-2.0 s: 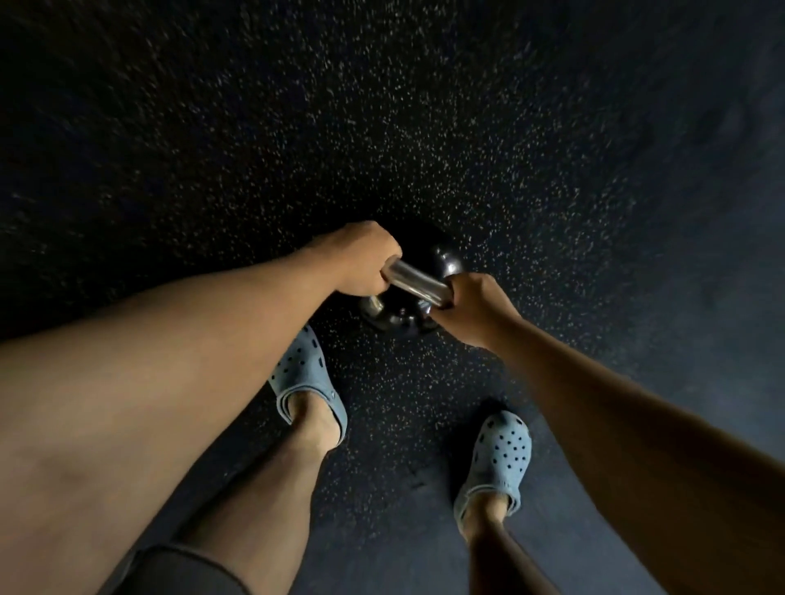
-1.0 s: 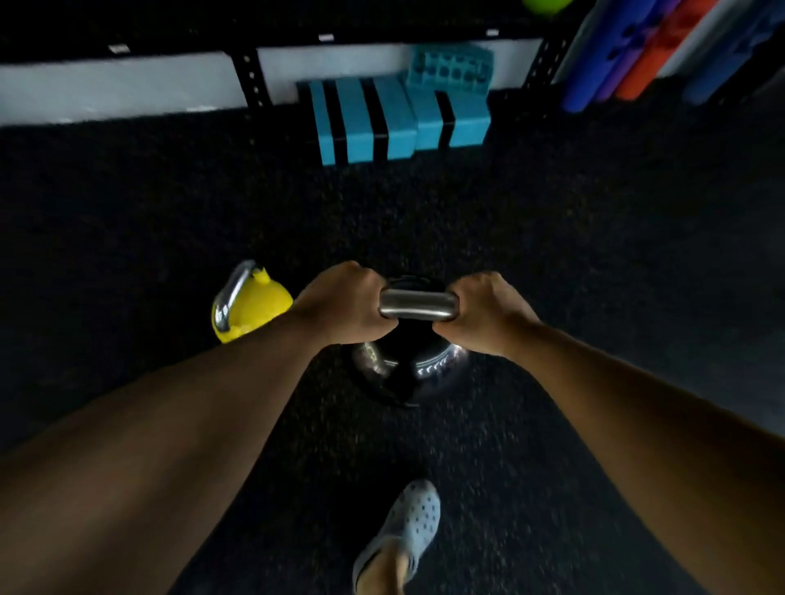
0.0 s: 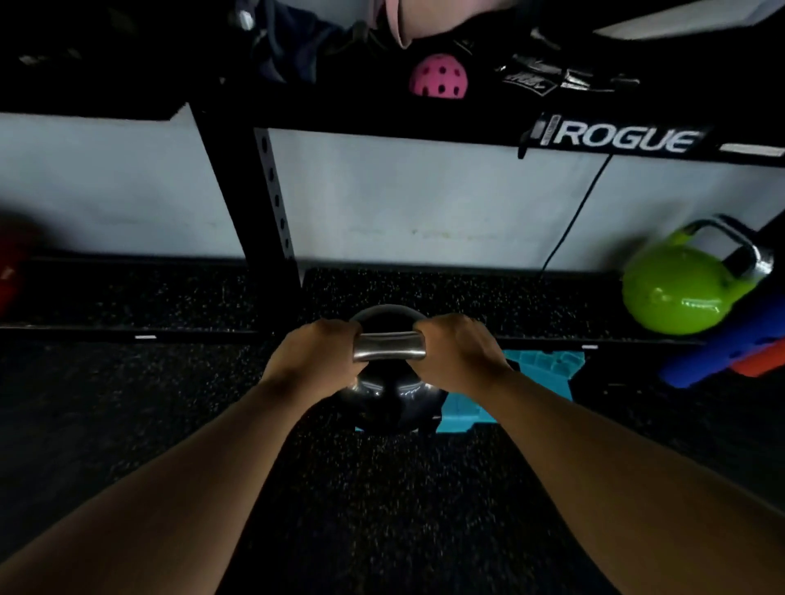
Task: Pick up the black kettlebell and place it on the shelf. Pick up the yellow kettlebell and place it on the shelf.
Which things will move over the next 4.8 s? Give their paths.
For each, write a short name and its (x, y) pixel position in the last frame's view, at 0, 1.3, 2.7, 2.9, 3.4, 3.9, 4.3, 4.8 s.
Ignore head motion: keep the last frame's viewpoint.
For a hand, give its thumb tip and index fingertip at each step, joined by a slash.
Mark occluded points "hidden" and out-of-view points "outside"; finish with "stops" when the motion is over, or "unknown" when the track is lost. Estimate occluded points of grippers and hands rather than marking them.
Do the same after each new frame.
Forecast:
black kettlebell: (390, 372) (384, 288) hidden hidden hidden hidden (380, 284) (380, 284)
yellow kettlebell: outside outside outside outside outside outside (94, 503) (114, 308)
left hand: (364, 346)/(357, 344) (369, 241)/(365, 237) outside outside outside outside (20, 510)/(0, 518) (62, 288)/(68, 287)
right hand: (413, 349)/(416, 343) (404, 246)/(406, 238) outside outside outside outside (82, 488)/(103, 478) (114, 284)/(126, 280)

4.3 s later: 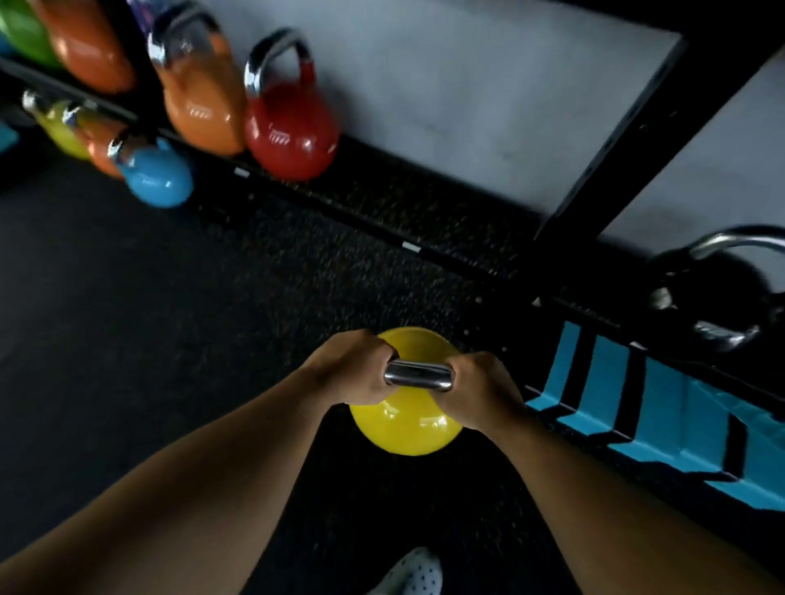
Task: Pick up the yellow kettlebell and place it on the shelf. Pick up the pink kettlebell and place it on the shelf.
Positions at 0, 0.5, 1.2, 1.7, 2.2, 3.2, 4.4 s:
yellow kettlebell: (408, 393) (459, 226) (461, 203) (469, 204) (469, 203) (473, 196) (473, 196)
left hand: (395, 383)/(379, 382) (447, 195)/(442, 194) (458, 157)/(461, 155) (469, 143)/(477, 145) (470, 142)/(480, 144) (247, 257)/(258, 251) outside
right hand: (433, 387)/(444, 384) (486, 206)/(493, 205) (497, 173)/(497, 161) (512, 159)/(520, 146) (512, 157)/(523, 139) (294, 215)/(296, 220) outside

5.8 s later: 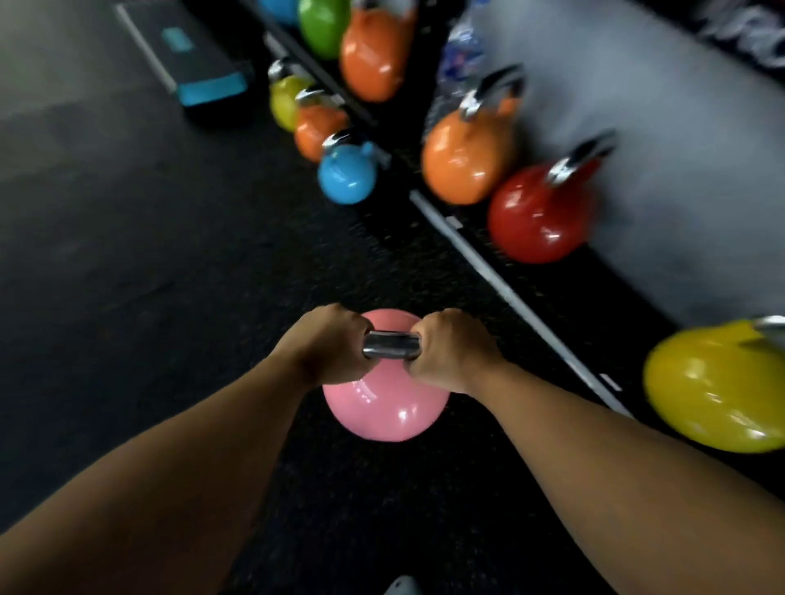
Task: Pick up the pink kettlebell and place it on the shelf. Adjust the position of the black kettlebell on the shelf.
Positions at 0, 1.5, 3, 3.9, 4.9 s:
pink kettlebell: (386, 375) (609, 295) (596, 291) stops
left hand: (374, 353)/(361, 356) (676, 233)/(672, 222) outside outside outside
right hand: (414, 359)/(416, 353) (709, 254)/(714, 250) outside outside outside

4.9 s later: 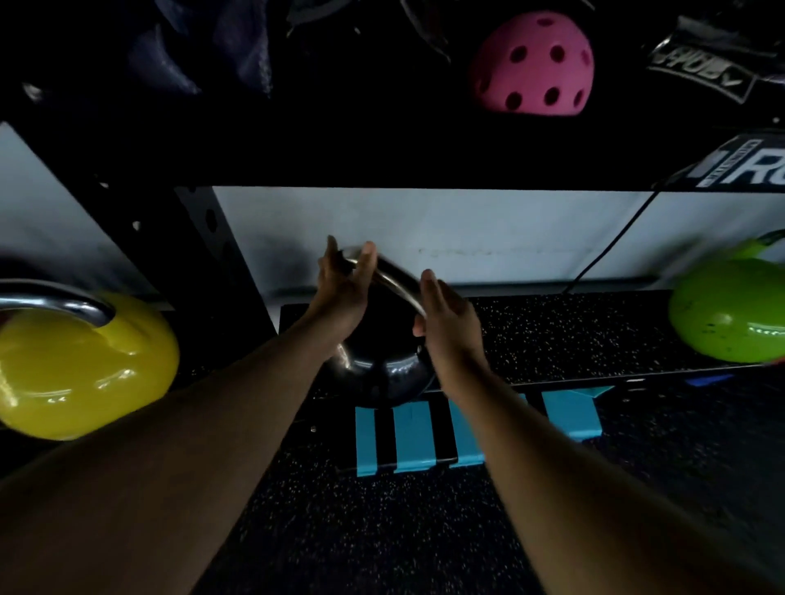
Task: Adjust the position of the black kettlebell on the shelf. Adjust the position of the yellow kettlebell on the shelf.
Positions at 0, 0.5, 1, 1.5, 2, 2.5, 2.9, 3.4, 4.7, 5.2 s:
black kettlebell: (384, 337) (377, 339) (373, 338) (371, 337) (371, 338) (370, 327) stops
yellow kettlebell: (83, 363) (83, 363) (83, 363) (83, 363) (83, 363) (83, 363) (83, 363) (83, 363) (82, 359) (89, 344)
left hand: (370, 241)/(334, 230) (370, 234)/(363, 224) (363, 233)/(361, 227) (361, 231)/(360, 224) (362, 234)/(361, 227) (367, 257)/(358, 239) (295, 336)/(313, 306) outside/(25, 312) outside/(29, 246) (29, 229)/(72, 225)
right hand: (424, 276)/(405, 290) (411, 276)/(398, 260) (400, 272)/(393, 254) (400, 270)/(392, 251) (402, 273)/(392, 254) (396, 271)/(396, 263) (346, 326)/(357, 281) (60, 350)/(85, 311) outside/(5, 301) outside/(11, 251)

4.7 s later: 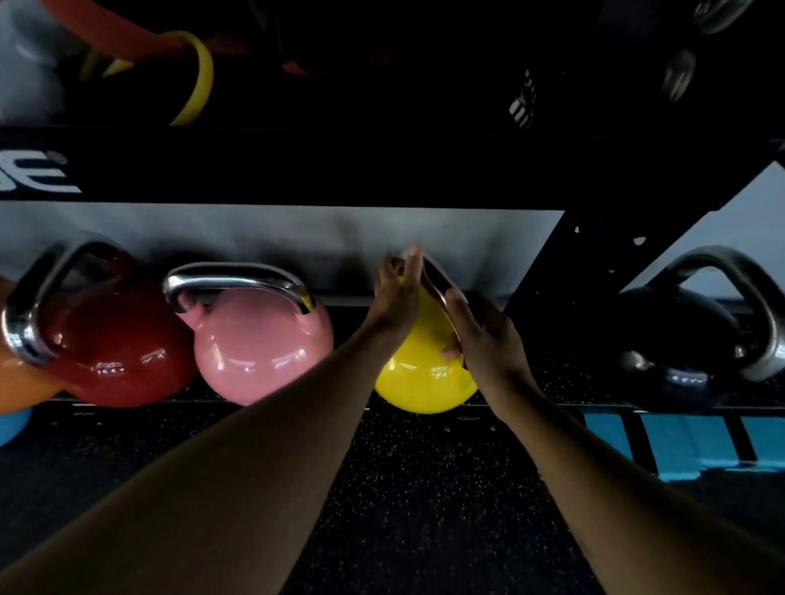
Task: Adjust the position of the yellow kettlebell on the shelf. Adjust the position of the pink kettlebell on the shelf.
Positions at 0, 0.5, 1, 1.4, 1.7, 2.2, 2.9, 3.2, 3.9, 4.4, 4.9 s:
yellow kettlebell: (426, 350) (426, 337) (418, 335) (416, 336) (418, 337) (408, 336) stops
pink kettlebell: (260, 339) (260, 339) (260, 339) (260, 339) (260, 339) (260, 339) (260, 339) (297, 341) stops
left hand: (420, 249)/(403, 247) (429, 234)/(430, 230) (420, 231)/(425, 233) (426, 229)/(431, 234) (424, 230)/(429, 232) (426, 243)/(421, 240) (222, 271)/(213, 238) (195, 268)/(204, 252) (225, 249)/(242, 249) (228, 235)/(245, 225) (227, 237)/(252, 228)
right hand: (455, 286)/(444, 298) (448, 277)/(443, 254) (445, 275)/(433, 254) (439, 278)/(426, 256) (438, 279)/(425, 256) (434, 273)/(431, 254) (279, 282)/(299, 243) (205, 269)/(241, 257) (228, 277)/(242, 269) (237, 276)/(247, 258) (240, 272)/(250, 250)

